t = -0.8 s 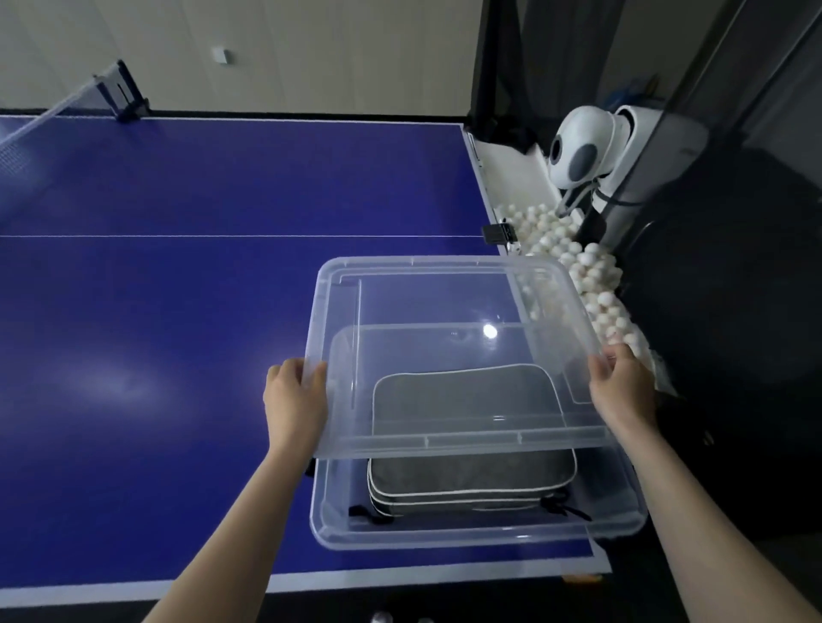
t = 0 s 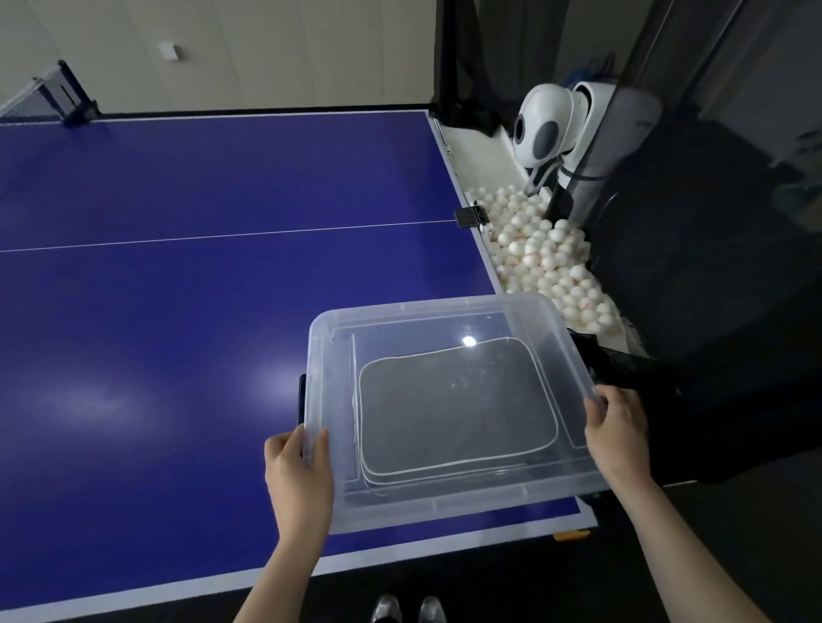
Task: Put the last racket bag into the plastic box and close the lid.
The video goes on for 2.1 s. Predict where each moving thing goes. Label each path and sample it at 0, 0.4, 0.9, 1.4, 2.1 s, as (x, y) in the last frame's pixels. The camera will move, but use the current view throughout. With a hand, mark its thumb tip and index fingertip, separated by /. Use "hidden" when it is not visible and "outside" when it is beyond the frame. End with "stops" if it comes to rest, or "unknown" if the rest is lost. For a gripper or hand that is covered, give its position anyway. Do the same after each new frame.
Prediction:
left hand: (320, 429)/(312, 430) (326, 428)/(304, 425) (333, 427)/(322, 426) (331, 420)/(306, 414) (328, 423)/(304, 409)
right hand: (591, 399)/(594, 390) (586, 399)/(590, 389) (557, 376)/(575, 373) (565, 375)/(589, 371) (574, 378)/(593, 373)

